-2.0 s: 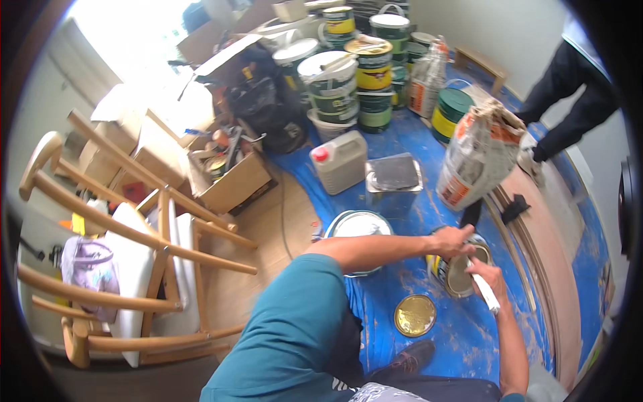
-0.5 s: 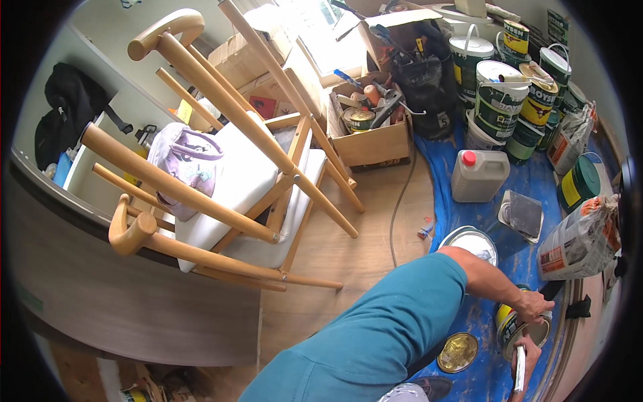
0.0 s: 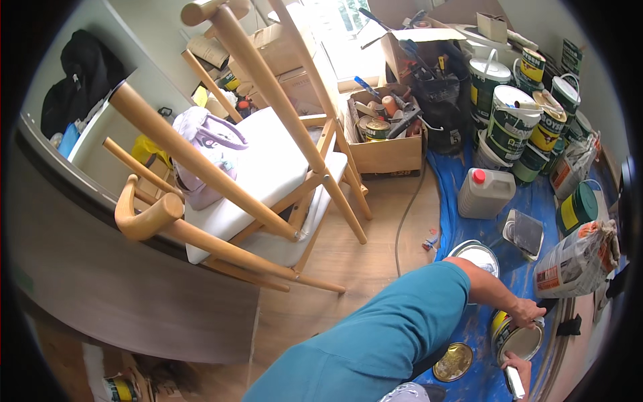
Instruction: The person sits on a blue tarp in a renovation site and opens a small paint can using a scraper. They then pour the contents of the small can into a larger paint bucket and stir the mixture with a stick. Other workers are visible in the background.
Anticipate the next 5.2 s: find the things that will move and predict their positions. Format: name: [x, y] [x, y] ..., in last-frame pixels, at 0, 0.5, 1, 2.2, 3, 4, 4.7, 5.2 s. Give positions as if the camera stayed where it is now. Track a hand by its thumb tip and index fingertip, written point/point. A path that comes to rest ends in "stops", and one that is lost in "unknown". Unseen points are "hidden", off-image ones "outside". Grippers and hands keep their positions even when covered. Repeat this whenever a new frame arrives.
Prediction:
large open yellow-and-green paint can: [516, 335] [513, 336] [511, 344] [513, 345] [524, 345] [530, 341] [530, 345] [530, 337]
white stirring stick: [513, 378] [511, 374] [520, 370] [531, 361] [518, 370] [517, 373] [522, 373] [541, 361]
left hand: [530, 330]/[534, 316] [527, 332]/[533, 316] [528, 333]/[539, 315] [528, 334]/[535, 321] [524, 324]/[526, 317] [530, 317]/[530, 313] [532, 328]/[533, 324] [534, 316]/[533, 312]
right hand: [505, 370]/[505, 369] [506, 364]/[507, 363] [518, 356]/[517, 350] [519, 359]/[523, 355] [504, 360]/[509, 354] [508, 359]/[510, 353] [509, 363]/[513, 358] [528, 351]/[532, 349]

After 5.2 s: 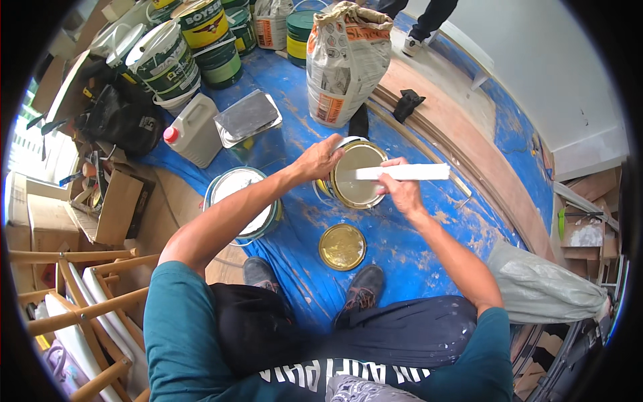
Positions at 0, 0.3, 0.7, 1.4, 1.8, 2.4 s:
large open yellow-and-green paint can: [354, 175] [339, 162] [338, 160] [321, 155] stops
white stirring stick: [396, 173] [391, 146] [370, 131] [363, 125] stops
left hand: [344, 149]/[342, 146] [324, 133]/[322, 137] [313, 128]/[310, 135] [321, 120]/[315, 127] [176, 246]/[202, 247] unknown
right hand: [379, 173]/[383, 165] [377, 156]/[379, 146] [359, 142]/[359, 132] [433, 188]/[427, 173] [463, 244]/[454, 229] [340, 83]/[336, 88]

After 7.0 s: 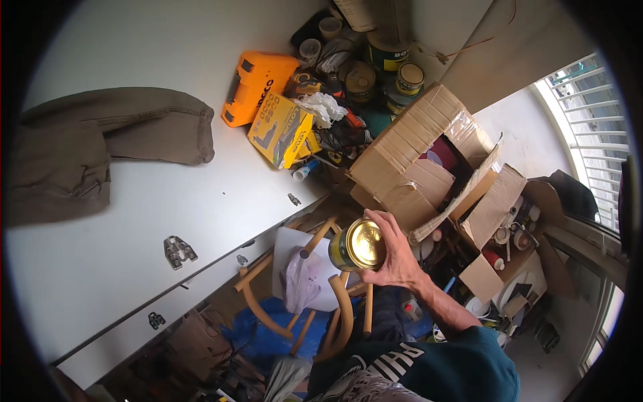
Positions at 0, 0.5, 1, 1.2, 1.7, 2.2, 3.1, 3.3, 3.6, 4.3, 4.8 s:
small yellow-and-green paint can: [355, 247] [383, 296] [390, 357] [364, 393] outside [300, 400] [339, 326] [343, 314] [346, 312] [346, 311] [347, 317]
small gold lid: [366, 243] [399, 293] [346, 369] [332, 385] outside [298, 395] [338, 324] [342, 313] [347, 311] [347, 315] [347, 317]
right hand: [364, 268]/[370, 210] [388, 309]/[415, 256] [421, 377]/[420, 356] outside/[388, 386] outside outside [354, 355]/[351, 354] [372, 345]/[373, 343] [393, 338]/[396, 337] [392, 345]/[389, 343] [392, 329]/[395, 330]

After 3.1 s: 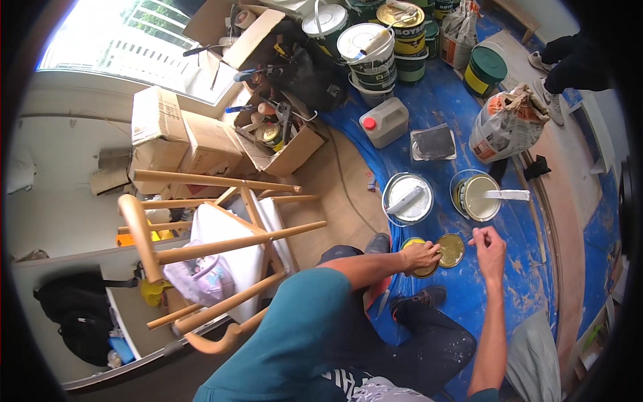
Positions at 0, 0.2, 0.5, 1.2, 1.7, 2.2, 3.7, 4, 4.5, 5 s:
small yellow-and-green paint can: [419, 256] [420, 247] [422, 240] [418, 240] [417, 238] [417, 238] [417, 238] [417, 238] [417, 242] [423, 244]
small gold lid: [419, 256] [420, 247] [423, 238] [420, 238] stops
flat grey metal scraper: [434, 143] [434, 143] [434, 143] [434, 143] [434, 143] [434, 143] [452, 173] [488, 215] [444, 273] [458, 274]
left hand: [405, 271]/[437, 253] [404, 252]/[436, 250] [422, 237]/[437, 237] [417, 253]/[429, 237] [430, 130]/[413, 110] [412, 114]/[404, 117] [454, 139]/[463, 156] [476, 179]/[493, 213] [408, 253]/[431, 235] [414, 248]/[434, 241]
right hand: [474, 229]/[474, 237] [467, 189]/[469, 188] [459, 147]/[466, 145] [471, 147]/[473, 155] [446, 153]/[454, 149] [448, 157]/[451, 167] [439, 196]/[458, 162] [479, 208]/[485, 197] [445, 264]/[446, 260] [464, 267]/[465, 265]

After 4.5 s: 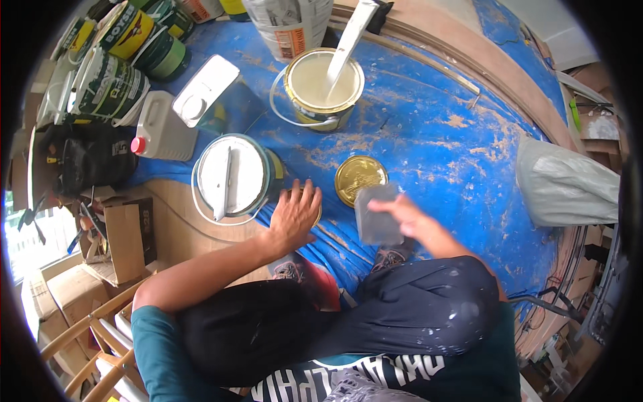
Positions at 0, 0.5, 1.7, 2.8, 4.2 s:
small yellow-and-green paint can: [306, 213] [318, 208] [345, 183] [348, 189] [349, 188]
small gold lid: [299, 209] [299, 209] [299, 209] [349, 188] [350, 187]
flat grey metal scraper: [379, 214] [399, 196] [391, 207] [387, 216] [381, 204]
left hand: [312, 233]/[315, 188] [314, 221]/[327, 191] [377, 191]/[374, 194] [348, 214]/[355, 166] [349, 212]/[355, 165]
right hand: [369, 202]/[367, 196] [398, 182]/[398, 179] [389, 191]/[392, 182] [384, 196]/[386, 196] [379, 189]/[379, 182]

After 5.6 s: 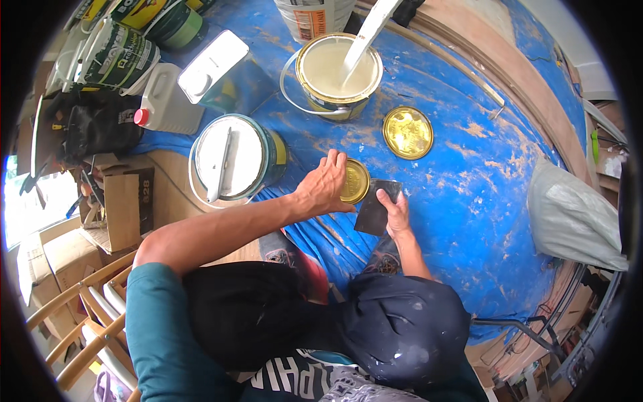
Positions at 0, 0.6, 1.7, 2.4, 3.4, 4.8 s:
small gold lid: [349, 181] [340, 182] [341, 178] [343, 177] [342, 175] [341, 169]
flat grey metal scraper: [378, 207] [379, 207] [379, 199] [382, 186] [381, 187] [409, 194]
left hand: [344, 209]/[345, 158] [318, 201]/[353, 159] [332, 201]/[348, 152] [330, 199]/[357, 156] [349, 195]/[332, 152] [355, 185]/[345, 151]
right hand: [379, 190]/[383, 183] [375, 190]/[380, 183] [374, 181]/[380, 176] [376, 169]/[383, 163] [374, 168]/[384, 158] [410, 175]/[413, 171]

